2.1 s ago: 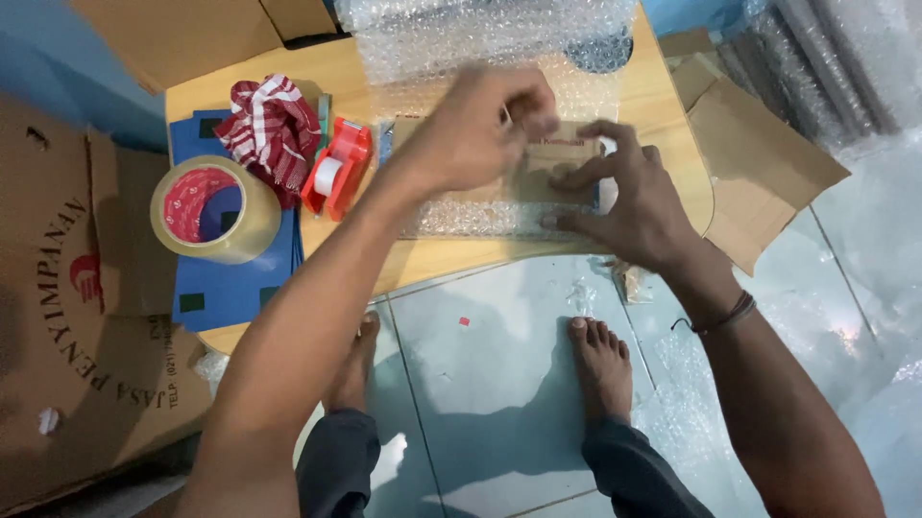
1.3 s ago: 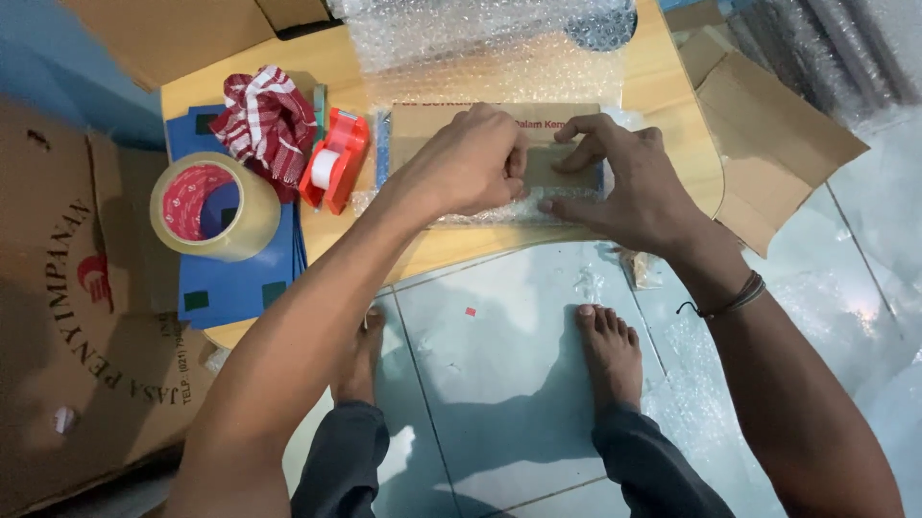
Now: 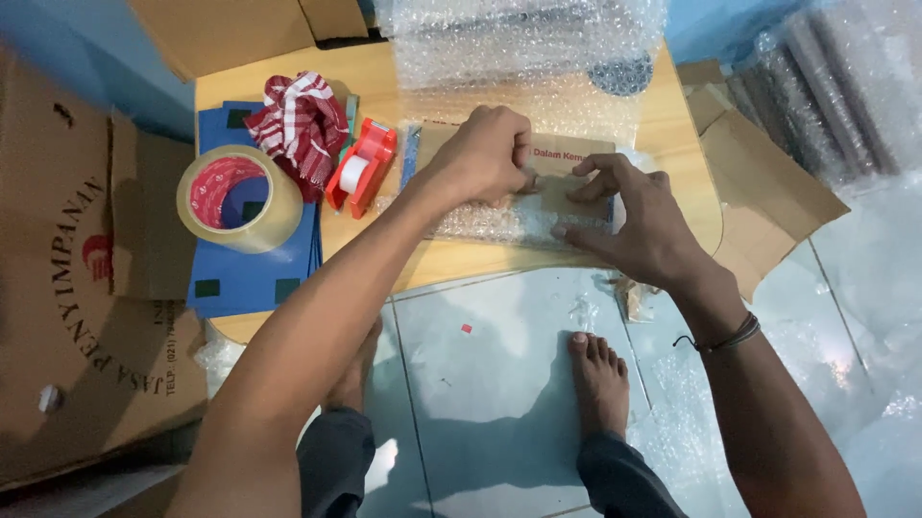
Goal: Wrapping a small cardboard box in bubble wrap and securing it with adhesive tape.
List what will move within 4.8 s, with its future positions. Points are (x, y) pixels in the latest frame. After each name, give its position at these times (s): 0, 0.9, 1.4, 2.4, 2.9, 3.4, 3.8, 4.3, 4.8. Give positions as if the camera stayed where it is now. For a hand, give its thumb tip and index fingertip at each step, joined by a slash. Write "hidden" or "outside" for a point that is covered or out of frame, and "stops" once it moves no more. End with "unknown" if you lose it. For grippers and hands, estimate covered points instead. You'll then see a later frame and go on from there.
small flat cardboard box: (519, 184) (514, 180) (514, 178) (524, 178) (525, 179) (538, 190) (589, 219) (566, 229) (548, 228)
bubble wrap sheet: (521, 112) (520, 108) (524, 105) (529, 210) (526, 213) (538, 219) (597, 215) (566, 217) (548, 224)
left hand: (511, 169)/(520, 170) outside (467, 4)/(440, 3) (427, 276)/(444, 273) (426, 283)/(451, 275) (387, 289)/(456, 170) (457, 228)/(479, 127) (471, 168)/(499, 131) (437, 158)/(475, 141)
right hand: (568, 235)/(579, 171) (569, 241)/(581, 181) (572, 241)/(591, 167) (627, 216)/(636, 241) (619, 218)/(571, 207) (622, 246)/(612, 218) (707, 219)/(704, 216) (662, 191)/(651, 184) (642, 219)/(636, 183)

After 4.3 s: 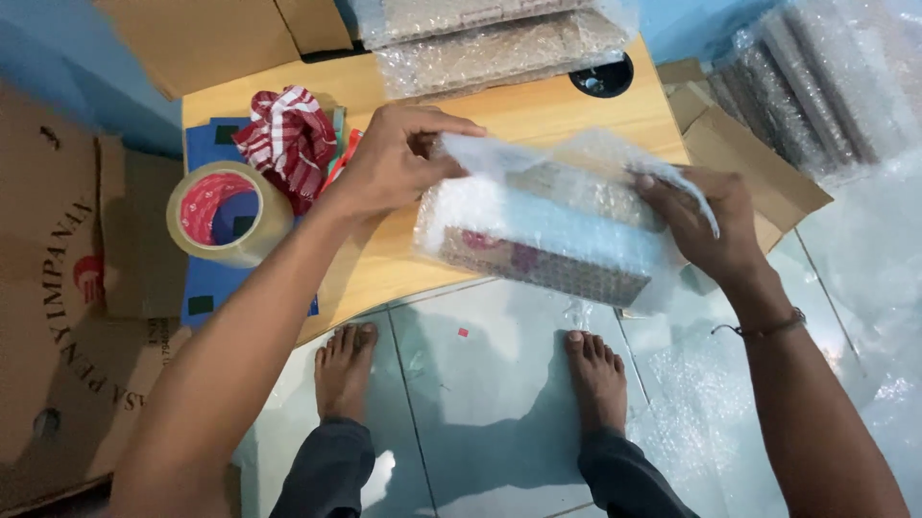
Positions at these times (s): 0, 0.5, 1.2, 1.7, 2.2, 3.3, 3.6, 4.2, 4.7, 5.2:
small flat cardboard box: (552, 230) (536, 230) (528, 238) (523, 229) (532, 231) (531, 219) (527, 215) (524, 205) (525, 208) (531, 212)
bubble wrap sheet: (552, 219) (536, 226) (528, 233) (522, 227) (532, 229) (530, 216) (526, 212) (523, 202) (524, 204) (531, 209)
red tape dispenser: (344, 161) (344, 161) (344, 161) (344, 161) (344, 161) (344, 161) (344, 161) (344, 161) (375, 154) (460, 154)
left hand: (457, 174)/(481, 138) (423, 166)/(460, 148) (429, 181)/(460, 170) (431, 167)/(466, 158) (487, 226)/(495, 175) (501, 249)/(503, 191) (508, 255)/(518, 200) (383, 171)/(315, 158) (388, 163)/(342, 153) (455, 180)/(452, 106)
right hand: (644, 189)/(633, 183) (627, 218)/(619, 182) (558, 193)/(553, 145) (540, 258)/(548, 191) (538, 258)/(548, 200) (526, 248)/(528, 207) (527, 246)/(525, 205) (531, 237)/(525, 187) stops

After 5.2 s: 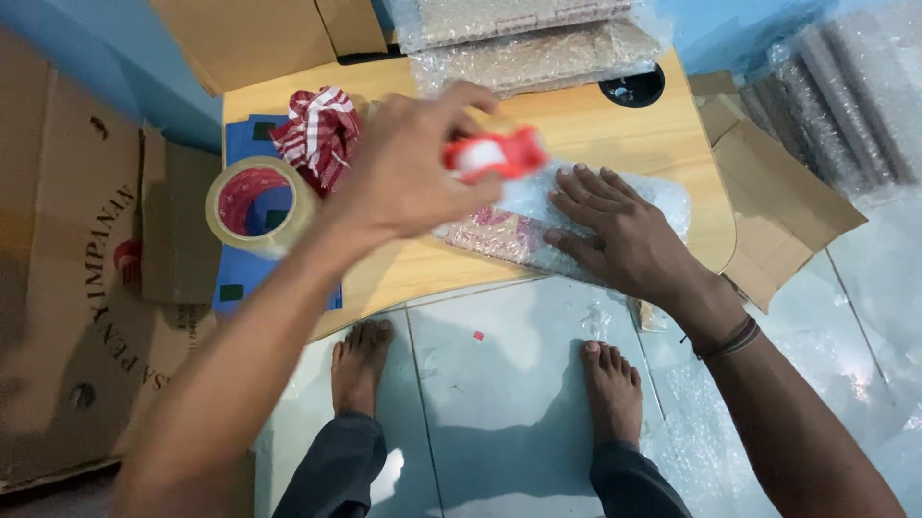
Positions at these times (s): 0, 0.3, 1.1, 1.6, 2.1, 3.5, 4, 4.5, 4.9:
red tape dispenser: (494, 155) (573, 165) (569, 187) (569, 195) (572, 194) (577, 197) stops
left hand: (485, 180)/(488, 107) (567, 171)/(566, 142) (558, 185)/(565, 144) (564, 209)/(577, 157) (562, 210)/(574, 159) (567, 212)/(578, 174) stops
right hand: (551, 245)/(551, 197) (555, 242)/(552, 205) (632, 175)/(636, 173) (609, 192)/(611, 185) (634, 168)/(627, 182) (636, 188)/(633, 208) (643, 194)/(639, 219) (630, 197)/(630, 220) (627, 200)/(630, 220)

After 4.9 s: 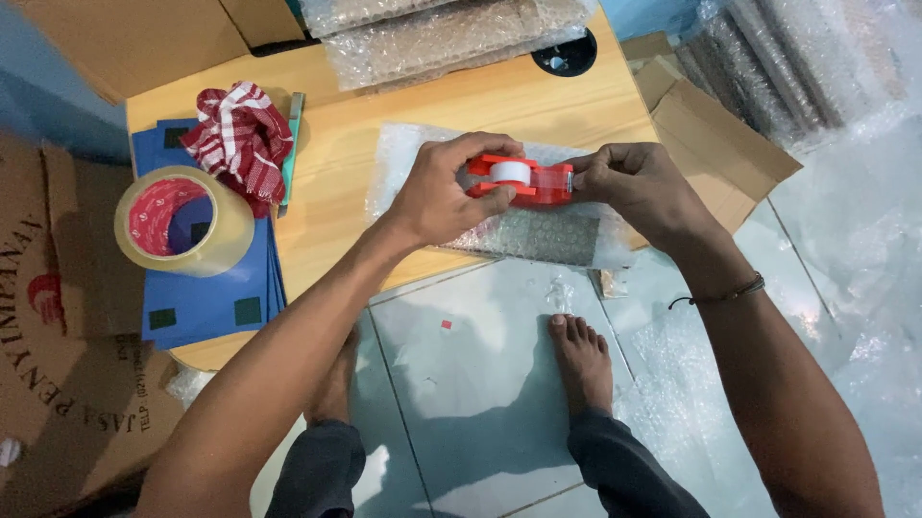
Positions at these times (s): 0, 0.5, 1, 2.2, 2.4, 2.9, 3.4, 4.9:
red tape dispenser: (520, 180) (521, 181) (520, 180) (506, 135) (414, 61) (327, 113) (322, 150) (322, 150)
left hand: (514, 195)/(520, 152) (512, 195)/(520, 152) (514, 194)/(520, 152) (491, 139)/(487, 93) (405, 86)/(396, 31) (318, 136)/(303, 80) (473, 183)/(482, 149) (498, 205)/(508, 216)
right hand: (574, 173)/(580, 193) (576, 175)/(585, 193) (576, 181)/(584, 193) (567, 206)/(594, 179) (567, 211)/(598, 179) (564, 216)/(592, 184) (561, 212)/(588, 187) (530, 221)/(529, 181)

